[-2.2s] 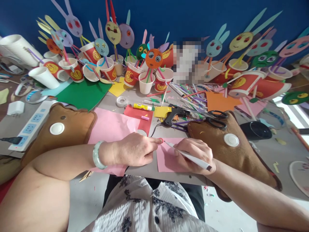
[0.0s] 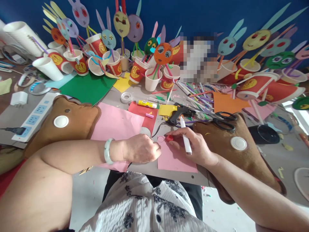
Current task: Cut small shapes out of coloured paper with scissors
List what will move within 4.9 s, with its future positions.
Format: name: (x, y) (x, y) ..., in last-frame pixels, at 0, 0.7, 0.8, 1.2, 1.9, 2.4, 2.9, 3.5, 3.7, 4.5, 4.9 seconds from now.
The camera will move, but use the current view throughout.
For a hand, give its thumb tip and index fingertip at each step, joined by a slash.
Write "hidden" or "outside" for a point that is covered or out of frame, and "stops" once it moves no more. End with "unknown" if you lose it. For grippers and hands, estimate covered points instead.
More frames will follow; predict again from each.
white marker pen: (185, 135) (184, 135) (184, 135) (184, 135) (185, 135) (185, 135) (196, 129) (182, 126) (182, 127) (197, 127) (192, 124)
left hand: (151, 147)/(150, 152) (150, 146)/(150, 153) (149, 146)/(149, 153) (150, 148)/(150, 154) (154, 148)/(169, 142) stops
right hand: (170, 140)/(172, 136) (170, 141)/(171, 136) (170, 140)/(171, 136) (170, 140)/(171, 136) (172, 139)/(171, 136) (174, 141)/(171, 132) (181, 132)/(178, 121) (171, 137)/(173, 132) (171, 137)/(174, 132) (184, 131)/(186, 126) (183, 125)/(176, 127)

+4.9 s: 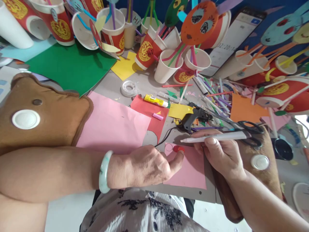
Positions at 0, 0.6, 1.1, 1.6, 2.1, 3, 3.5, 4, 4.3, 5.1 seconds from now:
white marker pen: (216, 137) (194, 132) (188, 131) (193, 132) (203, 139) (214, 168) (206, 182) (202, 184) (200, 187) (201, 187)
right hand: (204, 137)/(191, 136) (184, 136)/(180, 139) (178, 137)/(177, 141) (182, 138)/(179, 139) (188, 141)/(187, 144) (194, 156)/(197, 163) (190, 167)/(195, 176) (192, 172)/(192, 179) (187, 171)/(182, 171) (188, 170)/(190, 178)

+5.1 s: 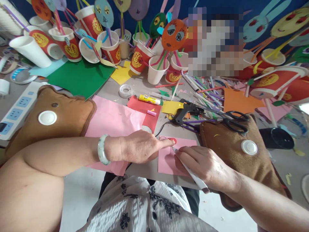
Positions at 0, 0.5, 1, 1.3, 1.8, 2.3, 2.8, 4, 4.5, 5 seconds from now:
white marker pen: (191, 171) (216, 154) (185, 145) (198, 140) (200, 139) (246, 110) (208, 97) (166, 110) (192, 130) (195, 167)
small red bottle cap: (172, 140) (172, 141) (178, 138) (181, 137) (185, 136) hidden hidden hidden hidden hidden
pink marker cap: (152, 113) (152, 113) (152, 113) (152, 113) (152, 113) (152, 113) (152, 113) (152, 113) (168, 123) (167, 155)
left hand: (154, 147)/(173, 142) (154, 146)/(172, 142) (157, 149)/(170, 142) (161, 163)/(160, 157) (155, 183)/(150, 163) (157, 174)/(151, 160) (158, 170)/(152, 156) (159, 161)/(155, 157) (169, 150)/(162, 149) (174, 164)/(165, 151)
right hand: (179, 156)/(182, 164) (193, 146)/(187, 141) (175, 147)/(170, 140) (178, 140)/(181, 135) (181, 138)/(183, 135) (223, 106)/(228, 103) (194, 97)/(200, 93) (157, 113)/(159, 107) (167, 124)/(178, 122) (169, 159)/(179, 157)

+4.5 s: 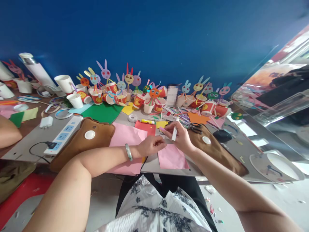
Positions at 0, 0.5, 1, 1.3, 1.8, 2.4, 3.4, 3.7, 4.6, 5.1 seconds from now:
white marker pen: (175, 131) (182, 148) (189, 152) (186, 158) (183, 156) (183, 142) hidden hidden hidden hidden
pink marker cap: (163, 130) (167, 147) (159, 138) (162, 139) (163, 139) (166, 141) hidden hidden hidden hidden
small pink paper sheet: (172, 157) (172, 157) (172, 157) (172, 157) (172, 157) (172, 157) (172, 157) (172, 157) (169, 156) (169, 150)
left hand: (167, 145)/(163, 148) (171, 149)/(165, 148) (170, 141)/(163, 140) (164, 134)/(162, 138) (163, 136)/(164, 138) (169, 139)/(164, 146) (158, 140)/(160, 137) (160, 148)/(158, 143) (162, 152)/(158, 146) (160, 147)/(155, 144)
right hand: (163, 130)/(168, 130) (168, 148)/(173, 147) (179, 143)/(176, 137) (178, 149)/(175, 145) (173, 149)/(176, 149) (178, 138)/(176, 143) (181, 126)/(178, 118) (187, 124)/(185, 123) (172, 148)/(173, 150) (193, 126)/(195, 126)

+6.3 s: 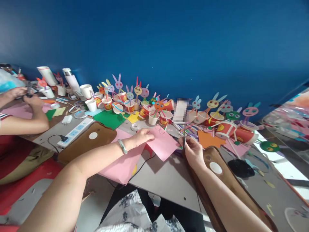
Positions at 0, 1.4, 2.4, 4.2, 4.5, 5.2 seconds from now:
small pink paper sheet: (162, 142) (160, 147) (163, 142) hidden (150, 120) (154, 127)
black scissors: (184, 140) (176, 140) (181, 139) (167, 147) stops
left hand: (155, 138)/(153, 138) (156, 149)/(148, 148) (160, 142)/(156, 144) unknown
right hand: (179, 138)/(180, 142) (170, 146)/(171, 152) (174, 144)/(178, 148) (163, 156)/(168, 158) (163, 156)/(168, 159) (164, 155)/(168, 161)

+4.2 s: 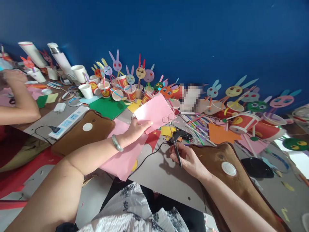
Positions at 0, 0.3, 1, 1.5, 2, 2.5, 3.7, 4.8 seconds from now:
small pink paper sheet: hidden (155, 112) (161, 122) (161, 122) (161, 122) (161, 122) (156, 113) (167, 129)
black scissors: (175, 146) (174, 146) (174, 146) (173, 146) (173, 145) (174, 145) (176, 145) (189, 145)
right hand: (168, 153)/(173, 154) (168, 153)/(173, 156) (169, 153)/(173, 159) (168, 153)/(174, 159) (169, 152)/(174, 159) (170, 152)/(174, 159) (171, 153)/(174, 155) (176, 147)/(180, 148)

